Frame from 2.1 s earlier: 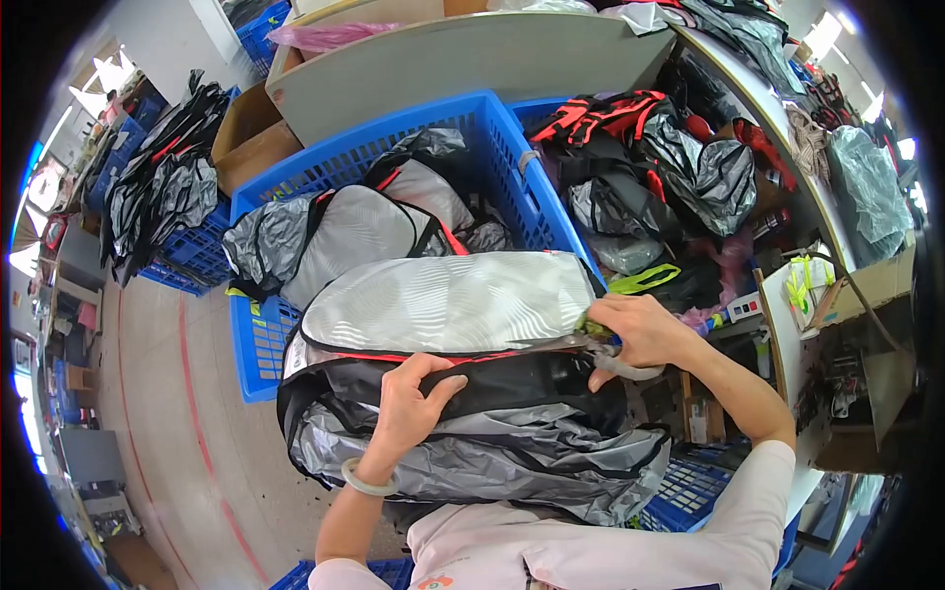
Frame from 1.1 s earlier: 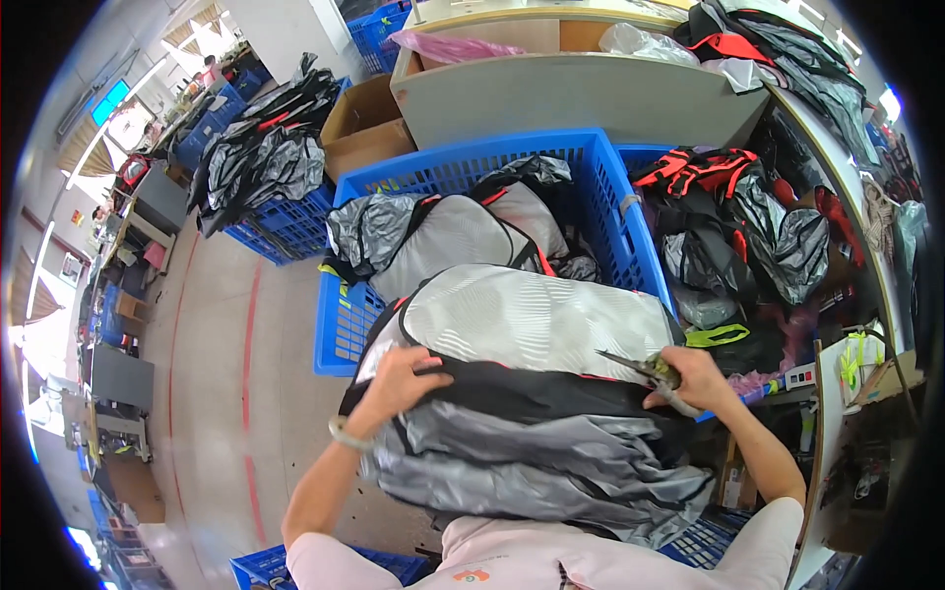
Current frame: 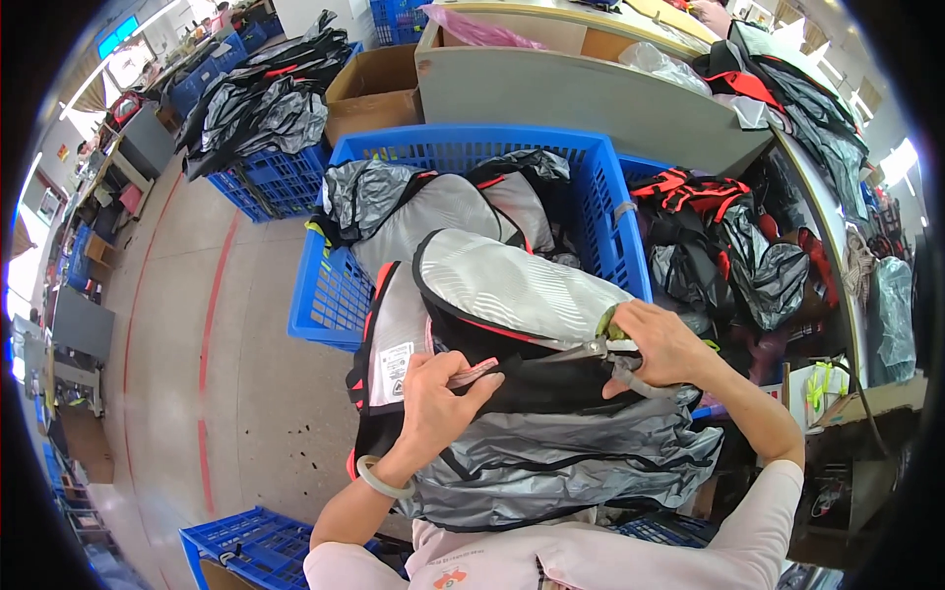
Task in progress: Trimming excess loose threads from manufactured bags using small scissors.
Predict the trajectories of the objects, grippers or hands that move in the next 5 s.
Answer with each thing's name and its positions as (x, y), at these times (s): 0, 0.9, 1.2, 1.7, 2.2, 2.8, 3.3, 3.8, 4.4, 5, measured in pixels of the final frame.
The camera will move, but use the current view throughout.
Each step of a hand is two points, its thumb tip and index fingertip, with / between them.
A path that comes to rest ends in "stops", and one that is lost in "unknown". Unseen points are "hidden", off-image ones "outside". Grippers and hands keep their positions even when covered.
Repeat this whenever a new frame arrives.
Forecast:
scissors with green-wrapped handle: (600, 347) (575, 361) (570, 353) (562, 349) (686, 342) (765, 299) (818, 263) (572, 242) (500, 292) (674, 332)
gray, black and red bag: (517, 376) (521, 377) (521, 375) (515, 373) (521, 366) (776, 177) (757, 275) stops
gray, black and red bag: (421, 211) (421, 211) (421, 211) (421, 211) (421, 211) (421, 211) (437, 255) (431, 288) (421, 276) (469, 221)
left hand: (495, 383)/(462, 390) (498, 388)/(467, 389) (498, 388)/(460, 346) (495, 394)/(448, 351) (469, 425)/(453, 328) (811, 83)/(838, 91) (448, 199)/(436, 170) (452, 219)/(451, 187) (453, 231)/(483, 214) (475, 130)/(470, 107)
right hand: (608, 396)/(624, 330) (584, 401)/(605, 355) (586, 402)/(595, 342) (567, 398)/(590, 350) (667, 344)/(665, 353) unknown

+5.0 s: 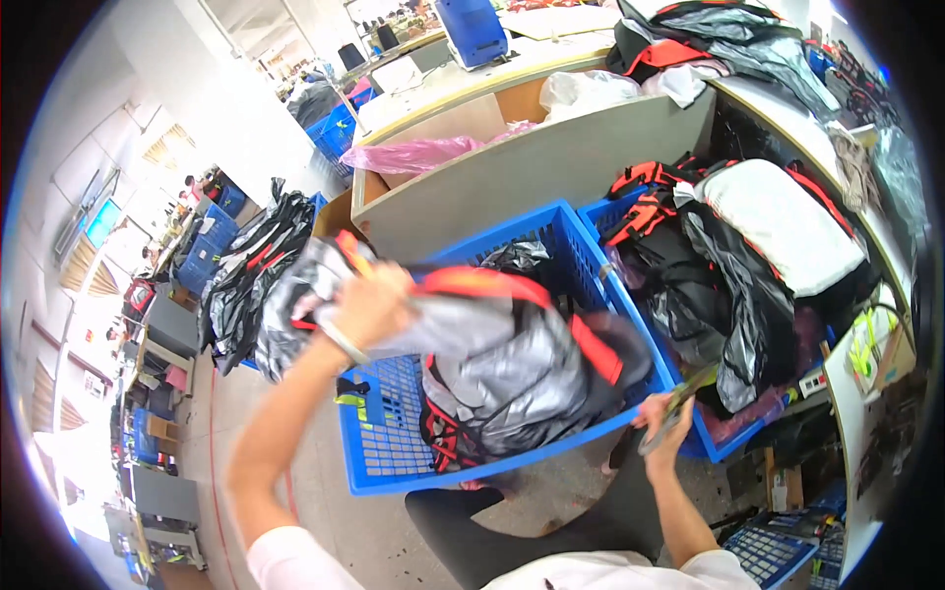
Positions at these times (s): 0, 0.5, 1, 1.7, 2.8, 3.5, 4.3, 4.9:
scissors with green-wrapped handle: (676, 403) (831, 356) (799, 405) (716, 454) (656, 398) (613, 388) (581, 398) (562, 412)
gray, black and red bag: (472, 347) (431, 266) (480, 420) (530, 461) (501, 480) (509, 480) (525, 491) (528, 492)
right hand: (654, 400)/(664, 401) (813, 345)/(825, 320) (751, 411)/(775, 401) (655, 460)/(710, 449) (626, 415)/(650, 404) (637, 411)/(640, 358) (599, 431)/(595, 376) (582, 450)/(586, 406)

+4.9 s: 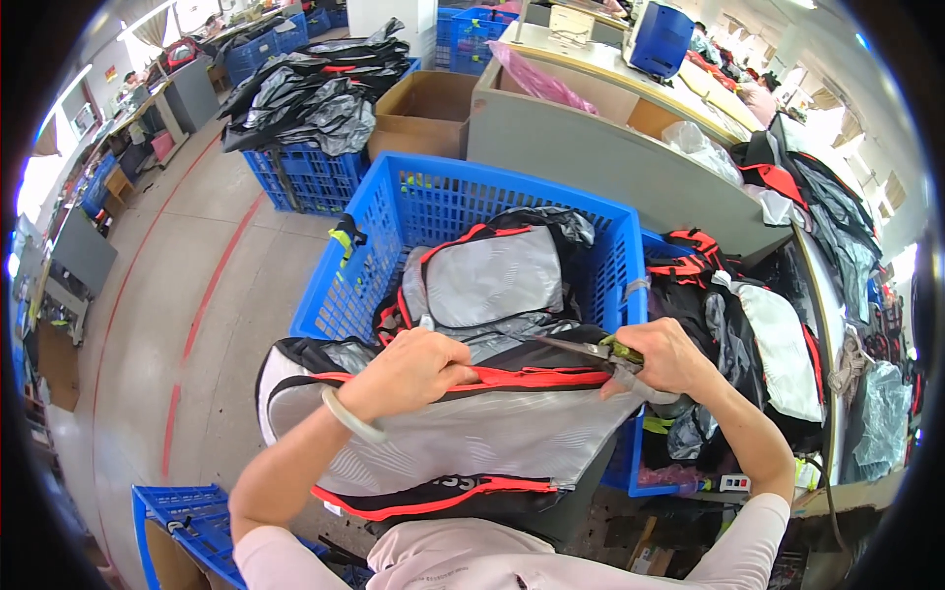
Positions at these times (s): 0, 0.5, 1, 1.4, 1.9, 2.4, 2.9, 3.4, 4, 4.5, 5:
scissors with green-wrapped handle: (610, 353) (508, 344) (431, 374) (379, 365) (388, 353) (467, 356) (420, 376) (425, 388) (414, 386) (406, 391) (429, 353)
gray, black and red bag: (458, 428) (415, 460) (386, 465) (350, 455) (391, 453) (398, 445) (369, 449) (368, 459) (367, 453) (361, 454) (378, 446)
left hand: (471, 368)/(446, 370) (405, 442)/(377, 446) (358, 431)/(353, 417) (367, 411)/(359, 416) (376, 407)/(381, 411) (356, 430)/(368, 423) (346, 464)/(360, 458) (333, 445)/(340, 433) (333, 439)/(340, 424) (337, 450)/(344, 428) (336, 446)/(343, 425)
right hand: (608, 396)/(633, 358) (494, 412)/(504, 363) (432, 424)/(435, 393) (382, 416)/(382, 378) (379, 385)/(391, 362) (472, 406)/(486, 347) (450, 414)/(434, 339) (460, 438)/(450, 367) (443, 412)/(436, 361) (428, 433)/(436, 365) (444, 386)/(433, 342)

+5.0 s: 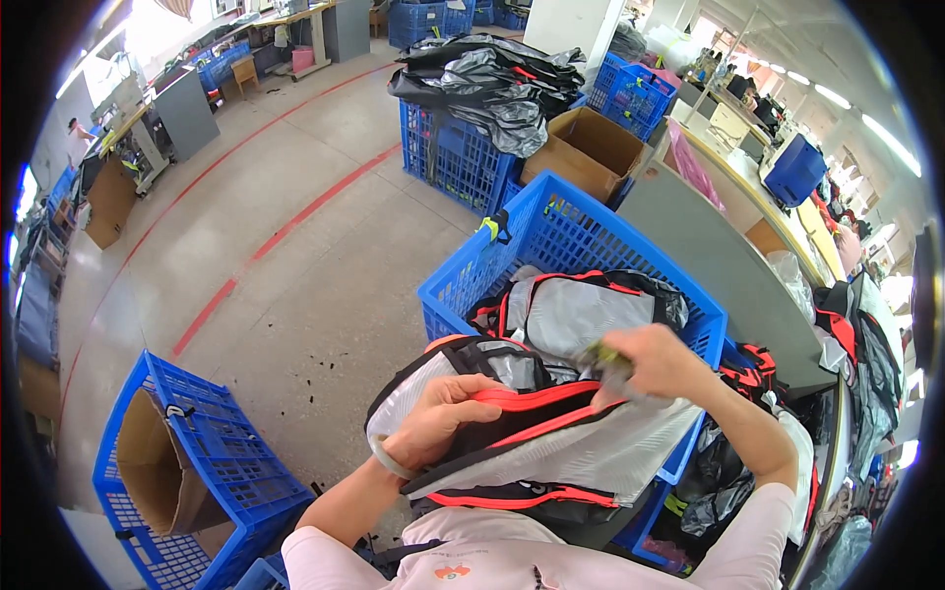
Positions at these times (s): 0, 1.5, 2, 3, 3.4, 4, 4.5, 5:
scissors with green-wrapped handle: (602, 366) (556, 380) (567, 389) (691, 439) (641, 473) (620, 413) (738, 409) (775, 472)
gray, black and red bag: (532, 428) (527, 433) (525, 434) (536, 426) (522, 387) (504, 384) (539, 483) (633, 482)
left hand: (499, 416)/(512, 399) (496, 419)/(483, 405) unknown
right hand: (604, 396)/(609, 358) (566, 426)/(582, 360) (578, 431)/(592, 381) (681, 424)/(699, 407) (648, 460)/(639, 455) (585, 438)/(611, 410) (704, 401)/(729, 401) (739, 445)/(759, 451)

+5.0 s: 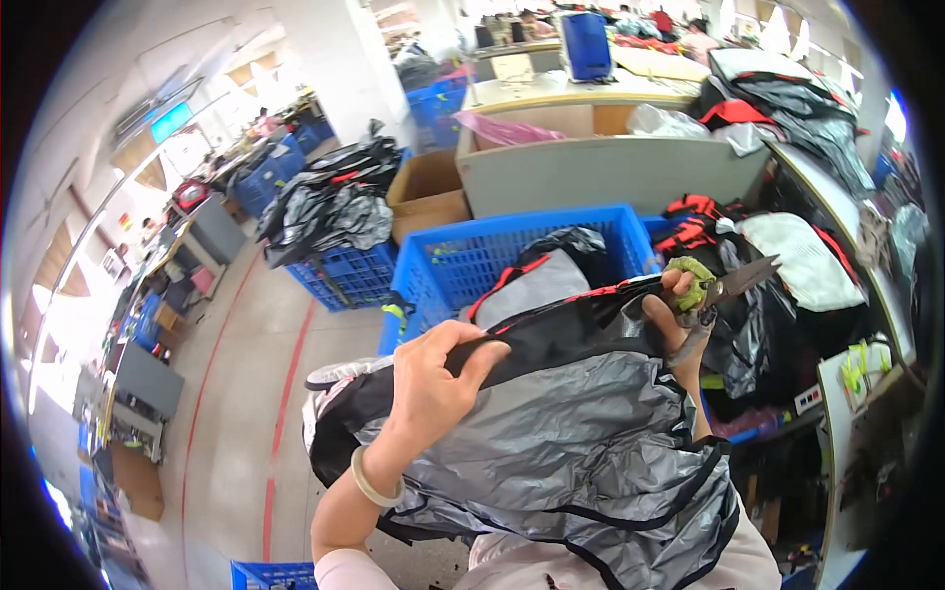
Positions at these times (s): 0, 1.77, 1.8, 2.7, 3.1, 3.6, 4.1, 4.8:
scissors with green-wrapped handle: (709, 292) (638, 359) (638, 355) (606, 338) (643, 337) (511, 384) (516, 370) (550, 390)
gray, black and red bag: (532, 420) (519, 454) (517, 453) (538, 444) (571, 432) (568, 442) (570, 437) (573, 444)
left hand: (487, 341)/(481, 344) (526, 384)/(521, 381) (526, 386)/(520, 382) (452, 390)/(447, 377) (512, 432)/(510, 424) (486, 444)/(488, 419) (504, 418)/(489, 422) (491, 425)/(472, 435)
right hand: (641, 308)/(671, 293) (642, 385)/(648, 350) (641, 384)/(648, 349) (597, 376)/(597, 349) (635, 373)/(632, 354) (509, 428)/(510, 402) (512, 401)/(520, 369) (570, 415)/(568, 373)

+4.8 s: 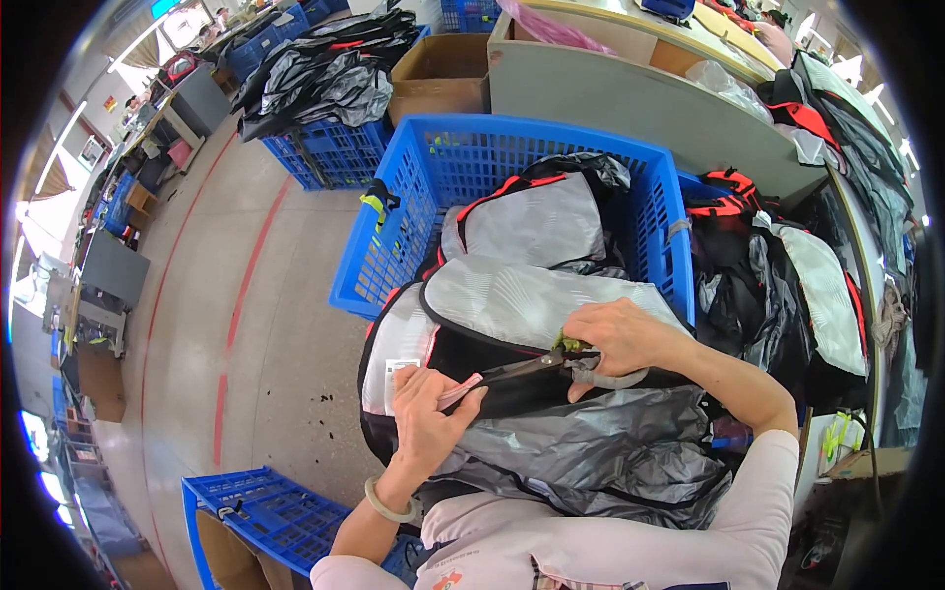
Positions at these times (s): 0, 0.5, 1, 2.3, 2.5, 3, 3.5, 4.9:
scissors with green-wrapped handle: (560, 358) (561, 346) (533, 367) (884, 376) (899, 374) (619, 193) (578, 205) (673, 335)
gray, black and red bag: (546, 391) (546, 385) (542, 387) (873, 266) (793, 319) (787, 301) stops
gray, black and red bag: (532, 224) (532, 224) (532, 224) (532, 224) (532, 224) (532, 224) (522, 224) (480, 405)
left hand: (479, 389)/(453, 400) (475, 401)/(455, 398) (466, 399)/(446, 398) (840, 216)/(855, 188) (643, 261)/(647, 227) (514, 280)/(500, 262) (479, 253)/(463, 235) (541, 339)/(547, 287)
right hand: (576, 398)/(585, 343) (570, 391)/(581, 340) (552, 396)/(555, 354) unknown

